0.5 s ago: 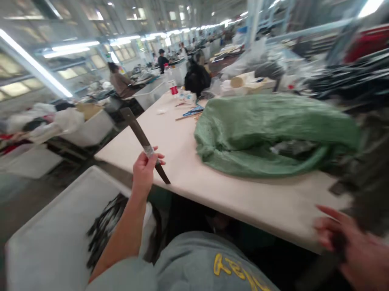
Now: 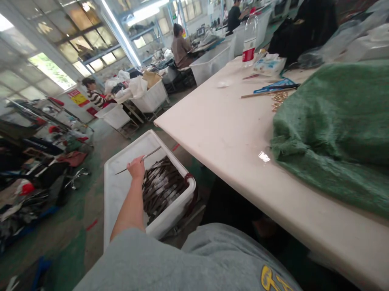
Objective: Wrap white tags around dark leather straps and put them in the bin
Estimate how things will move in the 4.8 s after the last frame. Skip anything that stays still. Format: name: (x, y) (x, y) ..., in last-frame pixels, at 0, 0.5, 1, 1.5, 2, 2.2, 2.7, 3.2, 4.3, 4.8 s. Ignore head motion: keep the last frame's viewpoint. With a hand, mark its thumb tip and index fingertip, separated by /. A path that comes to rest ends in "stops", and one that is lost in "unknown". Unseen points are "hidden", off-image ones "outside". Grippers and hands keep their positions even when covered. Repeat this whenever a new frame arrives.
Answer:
left hand: (144, 161)/(144, 157) (202, 125)/(200, 121) outside outside outside outside outside unknown

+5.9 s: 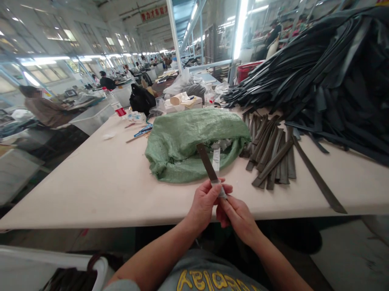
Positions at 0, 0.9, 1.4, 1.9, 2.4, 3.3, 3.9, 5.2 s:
dark leather strap: (221, 193) (37, 230) outside hidden hidden hidden hidden hidden
translucent white tag sleeve: (220, 190) (36, 234) hidden hidden hidden hidden hidden hidden
translucent white tag sleeve: (216, 160) (216, 160) (216, 160) (216, 160) (215, 167) (221, 170) (219, 173) (209, 170)
bunch of dark leather straps: (277, 160) (277, 160) (277, 160) (277, 160) (277, 160) (277, 160) (314, 168) (322, 186)
left hand: (219, 183)/(221, 180) (42, 237)/(44, 227) outside (135, 190)/(136, 181) (211, 179)/(208, 172) (229, 189)/(226, 195) (227, 195)/(225, 201) (216, 182)/(215, 187)

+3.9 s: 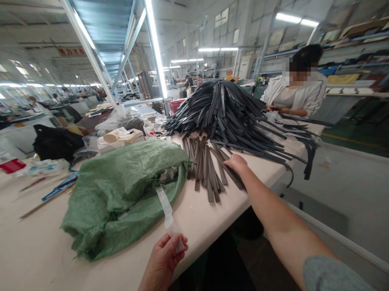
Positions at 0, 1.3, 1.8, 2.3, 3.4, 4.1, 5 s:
translucent white tag sleeve: (167, 210) (156, 211) (153, 209) (154, 211) (153, 216) (163, 245) outside
dark leather strap: hidden (223, 184) (213, 252) (212, 252) (184, 244) (174, 252) outside
bunch of dark leather straps: (232, 171) (235, 189) (242, 264) (236, 260) (202, 252) (190, 258) (165, 224)
left hand: (178, 234)/(180, 239) (166, 223)/(167, 228) (156, 215)/(160, 216) (160, 217)/(164, 220) (175, 233)/(182, 233) (149, 226)/(154, 222) (153, 238)/(161, 242)
right hand: (224, 161)/(228, 161) (220, 182)/(222, 186) (222, 259)/(221, 258) (219, 255)/(222, 258) (188, 251)/(196, 267) (176, 258)/(186, 275) (151, 224)/(166, 230)

